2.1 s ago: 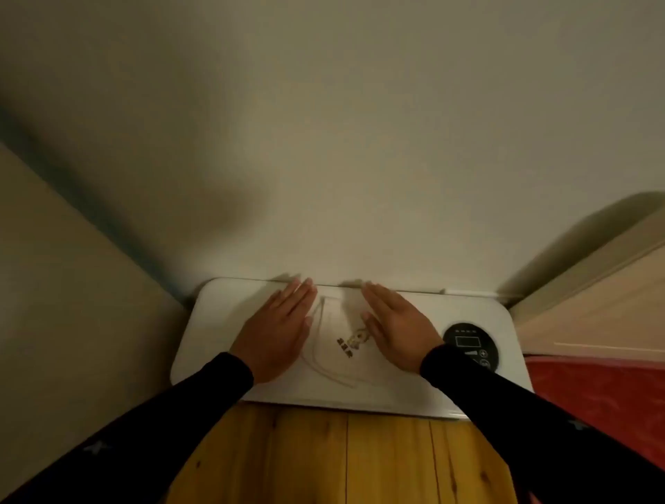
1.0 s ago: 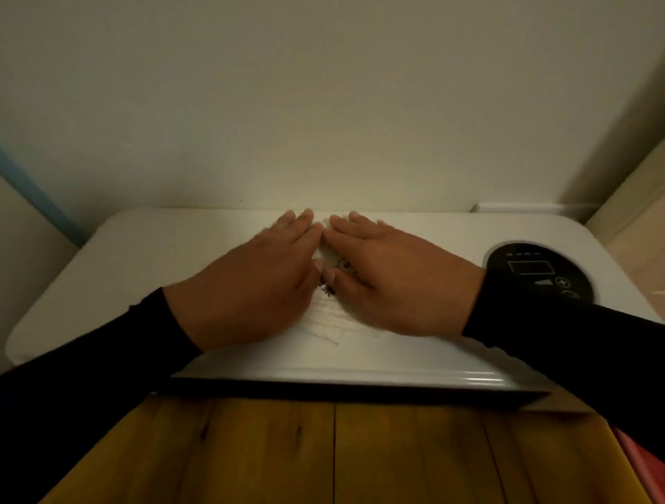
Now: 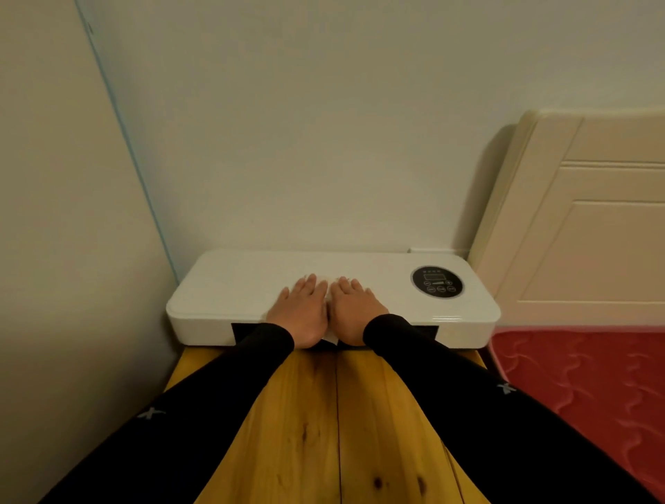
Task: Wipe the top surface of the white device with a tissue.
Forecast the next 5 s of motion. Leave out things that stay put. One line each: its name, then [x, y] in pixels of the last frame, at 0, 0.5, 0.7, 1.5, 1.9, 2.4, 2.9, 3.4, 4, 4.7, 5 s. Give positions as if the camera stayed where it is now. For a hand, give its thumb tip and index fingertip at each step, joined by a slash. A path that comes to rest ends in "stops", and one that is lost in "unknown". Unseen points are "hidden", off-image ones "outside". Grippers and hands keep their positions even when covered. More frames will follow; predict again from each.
white tissue with printed pattern: [328, 315] [329, 314] [331, 296] hidden hidden [344, 308] hidden hidden [372, 275] [374, 277] [377, 284]
left hand: [324, 302]/[324, 279] [325, 301]/[324, 276] [327, 296]/[324, 266] [328, 267]/[326, 246] [330, 278]/[328, 256] [338, 302]/[334, 274] [344, 321]/[341, 286] [355, 297]/[349, 270] [365, 271]/[359, 250] [365, 273]/[362, 250] [368, 280]/[364, 257]
right hand: [329, 315]/[336, 282] [330, 309]/[337, 280] [330, 300]/[336, 270] [334, 268]/[340, 249] [338, 279]/[344, 259] [342, 306]/[349, 278] [347, 313]/[351, 289] [357, 300]/[361, 273] [370, 271]/[371, 253] [372, 272]/[374, 254] [376, 279]/[377, 261]

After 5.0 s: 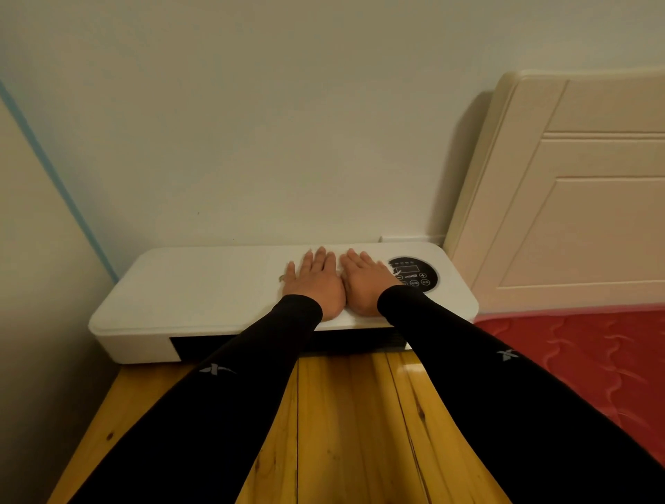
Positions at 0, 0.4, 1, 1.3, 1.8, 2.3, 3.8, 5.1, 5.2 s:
white tissue with printed pattern: [342, 281] [351, 301] [362, 315] [364, 309] [369, 284] [373, 267] hidden [401, 269] [401, 266]
left hand: [332, 276]/[329, 250] [346, 297]/[341, 265] [355, 305]/[351, 277] [359, 301]/[354, 271] [360, 282]/[358, 253] [365, 264]/[363, 240] [395, 317]/[389, 288] [395, 268]/[389, 244] [396, 264]/[389, 241]
right hand: [341, 275]/[344, 253] [349, 300]/[353, 270] [361, 308]/[361, 278] [362, 302]/[362, 275] [367, 284]/[367, 256] [371, 264]/[371, 242] [409, 313]/[405, 301] [403, 267]/[410, 245] [403, 264]/[410, 243]

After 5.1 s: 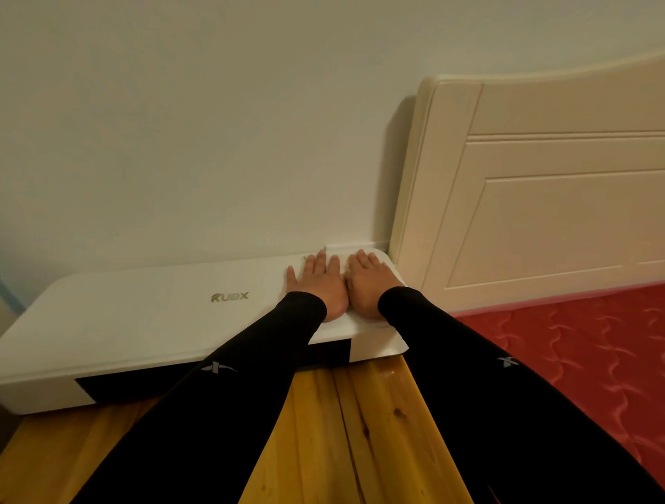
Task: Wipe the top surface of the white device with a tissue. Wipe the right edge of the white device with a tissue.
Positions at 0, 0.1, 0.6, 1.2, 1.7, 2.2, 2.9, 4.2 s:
white tissue with printed pattern: [345, 279] [345, 275] [346, 270] [349, 282] [357, 306] [367, 317] [366, 289] [367, 275]
left hand: [338, 279]/[332, 253] [338, 274]/[332, 250] [339, 272]/[333, 246] [343, 281]/[336, 257] [353, 304]/[345, 275] [367, 313]/[357, 285] [363, 288]/[356, 263] [363, 276]/[357, 252]
right hand: [346, 276]/[354, 253] [346, 273]/[354, 251] [343, 276]/[354, 247] [350, 281]/[359, 257] [360, 307]/[368, 275] [374, 311]/[378, 283] [368, 292]/[374, 266] [368, 279]/[377, 253]

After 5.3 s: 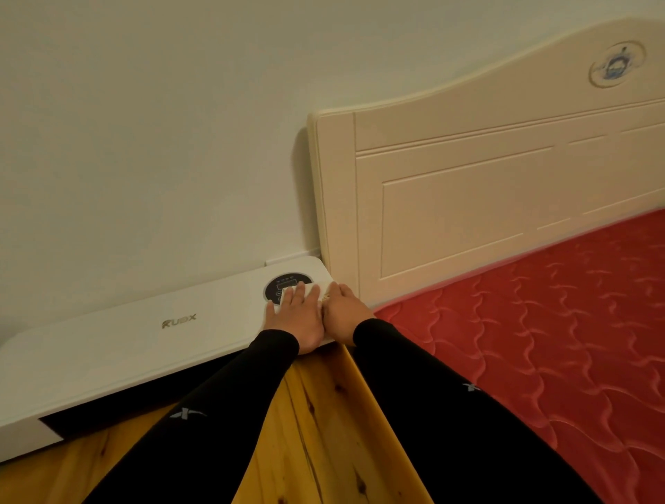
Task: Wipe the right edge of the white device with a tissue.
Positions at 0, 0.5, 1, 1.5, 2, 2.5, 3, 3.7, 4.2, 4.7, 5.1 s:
white tissue with printed pattern: [321, 309] [327, 293] [325, 278] [323, 275] [332, 295] [338, 312] [329, 299] [323, 275] [331, 283] [331, 312] [333, 313]
left hand: [320, 307]/[314, 284] [323, 289]/[320, 269] [320, 274]/[318, 259] [320, 273]/[317, 256] [327, 287]/[322, 268] [335, 307]/[330, 282] [335, 298]/[328, 276] [324, 276]/[319, 259] [329, 283]/[323, 263] [328, 320]/[327, 286] [320, 334]/[326, 290]
right hand: [326, 313]/[331, 293] [329, 297]/[331, 301] [326, 278]/[321, 291] [325, 270]/[320, 288] [332, 285]/[327, 300] [342, 311]/[334, 322] [338, 297]/[329, 302] [327, 273]/[316, 283] [331, 280]/[324, 289] [332, 304]/[341, 296] [338, 320]/[345, 301]

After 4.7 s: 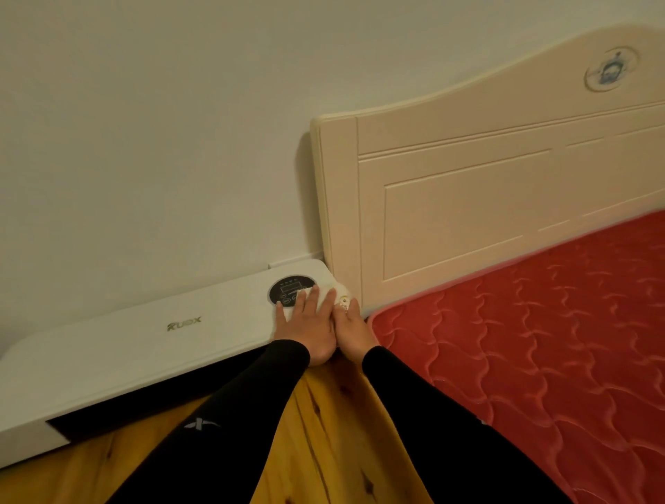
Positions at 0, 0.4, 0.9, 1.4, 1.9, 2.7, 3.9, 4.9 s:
white tissue with printed pattern: [336, 313] [337, 314] [335, 313] [317, 326] [270, 348] [276, 349] [307, 333] [194, 374]
left hand: [332, 321]/[331, 287] [325, 335]/[330, 292] [332, 326]/[327, 286] [316, 338]/[307, 297] [260, 360]/[258, 316] [274, 359]/[263, 320] [306, 343]/[290, 307] [194, 390]/[177, 347]
right hand: [336, 305]/[344, 297] [342, 320]/[349, 302] [332, 334]/[331, 279] [311, 335]/[316, 288] [269, 351]/[272, 309] [273, 351]/[274, 311] [298, 340]/[299, 298] [189, 379]/[193, 332]

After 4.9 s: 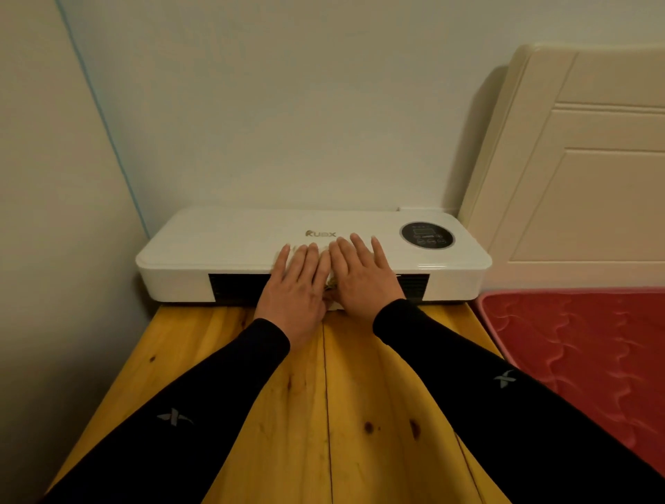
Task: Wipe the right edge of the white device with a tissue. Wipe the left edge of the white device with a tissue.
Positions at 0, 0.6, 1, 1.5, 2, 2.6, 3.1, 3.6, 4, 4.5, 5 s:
white tissue with printed pattern: [329, 280] [327, 280] [354, 279] [365, 279] [347, 280] [300, 282] [259, 282] [231, 282] [237, 281] [280, 279] [298, 278]
left hand: [329, 294]/[325, 248] [328, 294]/[319, 248] [357, 294]/[345, 248] [362, 297]/[357, 250] [349, 297]/[339, 251] [302, 299]/[290, 253] [260, 300]/[250, 254] [229, 307]/[219, 256] [239, 298]/[224, 250] [281, 297]/[265, 248] [297, 297]/[284, 251]
right hand: [323, 284]/[333, 242] [321, 286]/[328, 243] [355, 284]/[356, 247] [365, 279]/[369, 246] [341, 283]/[348, 241] [299, 278]/[302, 241] [260, 275]/[263, 240] [229, 276]/[235, 243] [236, 278]/[239, 243] [278, 278]/[277, 242] [295, 281]/[295, 245]

